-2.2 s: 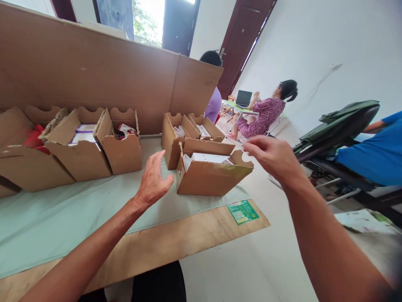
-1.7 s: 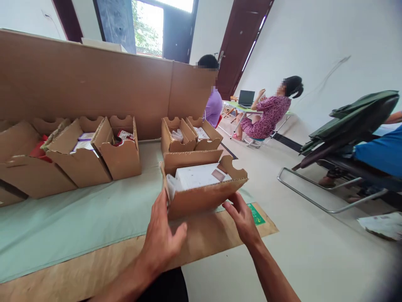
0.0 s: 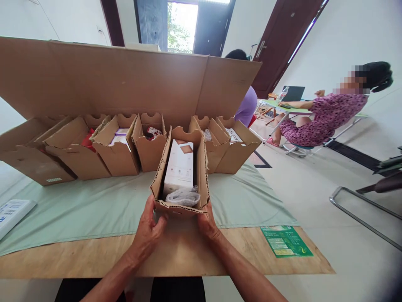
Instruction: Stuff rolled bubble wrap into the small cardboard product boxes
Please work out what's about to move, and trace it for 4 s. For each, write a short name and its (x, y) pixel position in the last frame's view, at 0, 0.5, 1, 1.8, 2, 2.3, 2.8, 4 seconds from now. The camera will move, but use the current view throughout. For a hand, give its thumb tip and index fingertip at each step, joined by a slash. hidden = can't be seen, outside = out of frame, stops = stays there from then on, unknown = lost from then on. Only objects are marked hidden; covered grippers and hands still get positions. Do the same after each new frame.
cardboard box holding a white carton: (181, 172) (173, 171) (180, 153) (177, 138) stops
cardboard box holding dark red packets: (151, 143) (151, 143) (151, 143) (151, 143) (151, 143) (142, 141) (171, 204) (208, 177)
left hand: (165, 210)/(161, 195) (165, 209)/(162, 197) (171, 176)/(169, 173) (164, 242)/(178, 225) (161, 229)/(169, 219) (134, 202)/(134, 190) (107, 192)/(110, 185) (175, 215)/(167, 189)
right hand: (197, 197)/(191, 179) (192, 193)/(187, 178) (191, 193)/(194, 180) (182, 192)/(178, 189) (162, 156)/(160, 142) (152, 146)/(149, 146) (211, 215)/(212, 214) (223, 200)/(224, 191)

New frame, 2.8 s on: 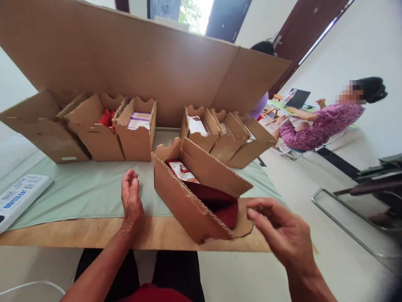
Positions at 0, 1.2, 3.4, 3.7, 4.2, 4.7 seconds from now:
cardboard box holding dark red packets: (200, 193) (225, 171) (230, 166) (230, 166) (230, 166) (224, 169)
bubble wrap sheet: hidden hidden outside (148, 193) (157, 206) (154, 208)
left hand: (134, 177)/(132, 170) (196, 203)/(186, 179) outside (157, 199)/(144, 204) (148, 221)/(148, 224) unknown
right hand: (245, 206)/(245, 205) (238, 193)/(238, 185) unknown

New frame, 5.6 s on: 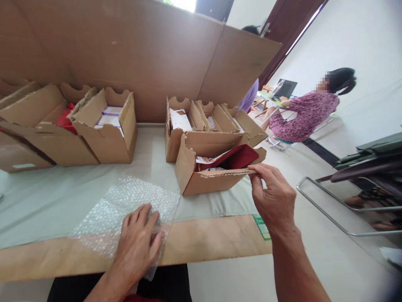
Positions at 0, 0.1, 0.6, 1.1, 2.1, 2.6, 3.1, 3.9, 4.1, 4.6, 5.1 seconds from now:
cardboard box holding dark red packets: (217, 165) (219, 162) (230, 163) (235, 166) stops
bubble wrap sheet: (127, 220) (129, 217) (138, 218) (150, 218) (146, 242) (150, 237) (154, 246) (144, 218) stops
left hand: (157, 227)/(160, 212) (160, 230)/(163, 213) (167, 229)/(168, 212) (137, 224)/(140, 210) outside/(105, 236) (112, 236)/(112, 217) (118, 210)/(123, 207) (136, 256)/(131, 212) (129, 235)/(133, 213) (138, 249)/(140, 236) (133, 225)/(135, 213)
right hand: (254, 170)/(247, 165) (254, 173)/(248, 168) (264, 171)/(258, 170) (188, 226)/(183, 211) (191, 233)/(186, 237) (180, 216)/(182, 204) (178, 251)/(181, 231) (165, 236)/(160, 217) (158, 238)/(166, 209) (161, 235)/(149, 236) (156, 234)/(147, 227)

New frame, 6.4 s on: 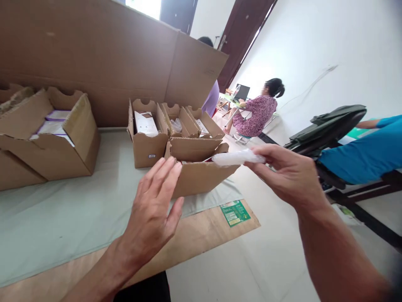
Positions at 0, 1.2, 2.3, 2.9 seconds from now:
bubble wrap sheet: (237, 158) (202, 175) (207, 175) (203, 171)
left hand: (176, 196)/(183, 168) (186, 192)/(200, 192) (188, 195)/(203, 179) (181, 203)/(167, 177)
right hand: (246, 161)/(246, 158) (211, 173)/(204, 174) (216, 171)/(212, 176) (214, 186)/(213, 174)

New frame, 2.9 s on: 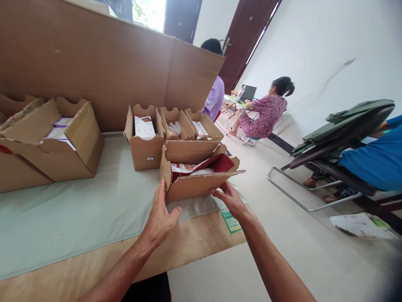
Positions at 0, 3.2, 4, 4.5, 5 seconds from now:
cardboard box holding dark red packets: (196, 173) (111, 152) (109, 139) (106, 135) (106, 135)
right hand: (211, 187)/(211, 176) (133, 177)/(133, 177) (119, 199)/(119, 173) (121, 191)/(116, 182) (60, 143)/(59, 140)

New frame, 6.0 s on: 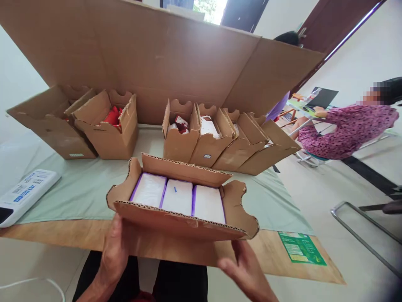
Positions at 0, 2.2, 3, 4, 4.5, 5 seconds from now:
cardboard box holding purple and white packs: (181, 203) (232, 168) (232, 168) (232, 168) (232, 168) (248, 177)
bubble wrap sheet: hidden (105, 202) (151, 246) (137, 198) stops
left hand: (118, 222)/(127, 202) (72, 214)/(79, 208) (151, 230)/(153, 207) (111, 213)/(110, 201) (131, 216)/(126, 188) (221, 200)/(205, 170)

